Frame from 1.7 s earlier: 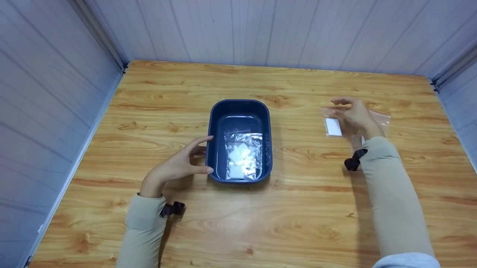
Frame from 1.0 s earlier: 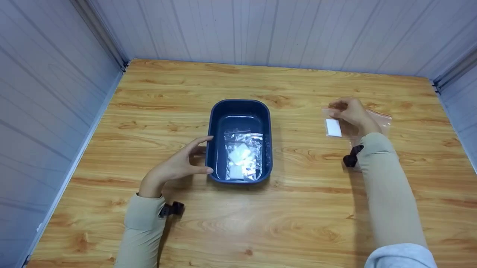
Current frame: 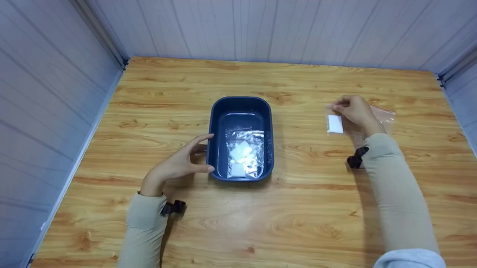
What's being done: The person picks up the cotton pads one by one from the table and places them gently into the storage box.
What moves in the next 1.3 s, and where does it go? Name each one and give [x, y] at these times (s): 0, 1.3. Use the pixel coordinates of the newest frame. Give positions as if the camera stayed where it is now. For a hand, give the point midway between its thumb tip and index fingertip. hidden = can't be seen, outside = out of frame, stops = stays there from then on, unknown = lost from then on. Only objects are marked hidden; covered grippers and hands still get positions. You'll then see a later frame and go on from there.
cotton pad in small clear zip bag: [335, 122] [342, 108]
right hand: [331, 104] [350, 90]

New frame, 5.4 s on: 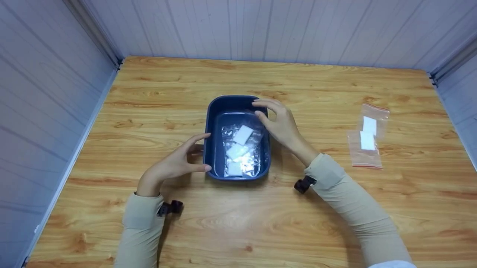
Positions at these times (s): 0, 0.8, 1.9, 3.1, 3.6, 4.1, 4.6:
right hand: [252, 106] [268, 107] [307, 122] [343, 138] [353, 148] [355, 157] [358, 159]

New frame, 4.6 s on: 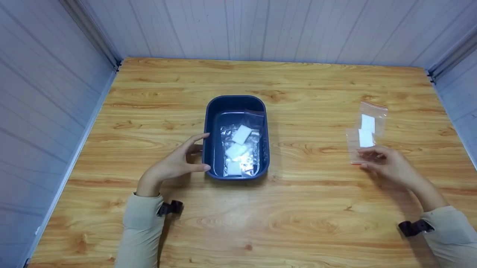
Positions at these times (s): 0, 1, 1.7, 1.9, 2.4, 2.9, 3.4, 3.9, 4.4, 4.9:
cotton pad in long clear zip bag: [364, 141] [365, 140] [367, 142] [366, 141] [361, 139] [352, 135] [336, 139] [322, 140] [309, 129] [291, 118]
right hand: [357, 157] [353, 156] [355, 156] [356, 154] [360, 145] [359, 139] [349, 137] [337, 133] [330, 123] [312, 113]

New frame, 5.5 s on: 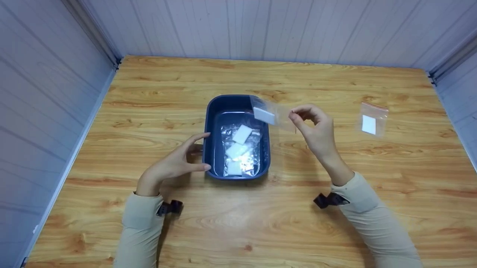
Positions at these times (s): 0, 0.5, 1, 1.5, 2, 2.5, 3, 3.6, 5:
cotton pad in long clear zip bag: [268, 116] [248, 120] [237, 123] [236, 125] [234, 130] [234, 139] stops
right hand: [289, 112] [268, 116] [254, 122] [252, 125] [247, 131] [249, 130] [259, 126] [277, 124] [313, 122]

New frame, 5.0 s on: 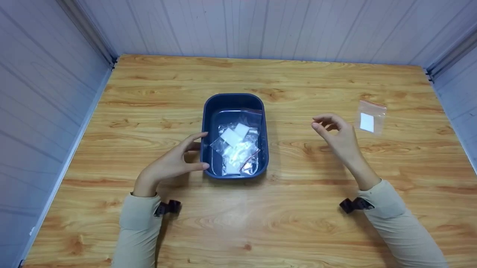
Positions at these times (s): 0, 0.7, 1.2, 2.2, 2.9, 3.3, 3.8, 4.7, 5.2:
right hand: [312, 120] [328, 121] [340, 121] [365, 120] [375, 124] [374, 122] [370, 123] [369, 125] [373, 123]

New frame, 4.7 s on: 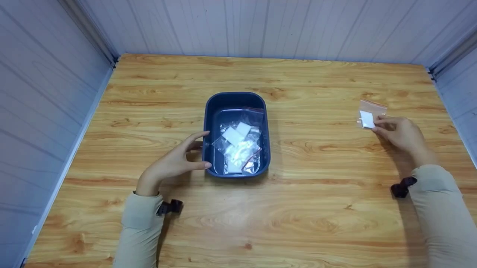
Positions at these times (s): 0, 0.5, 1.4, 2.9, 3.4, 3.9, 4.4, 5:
cotton pad in small clear zip bag: [369, 117] [369, 116] [367, 118] [342, 132] [324, 136] [306, 137] [286, 139] [265, 142]
right hand: [371, 124] [374, 122] [377, 124] [354, 141] [338, 144] [319, 144] [300, 145] [280, 148]

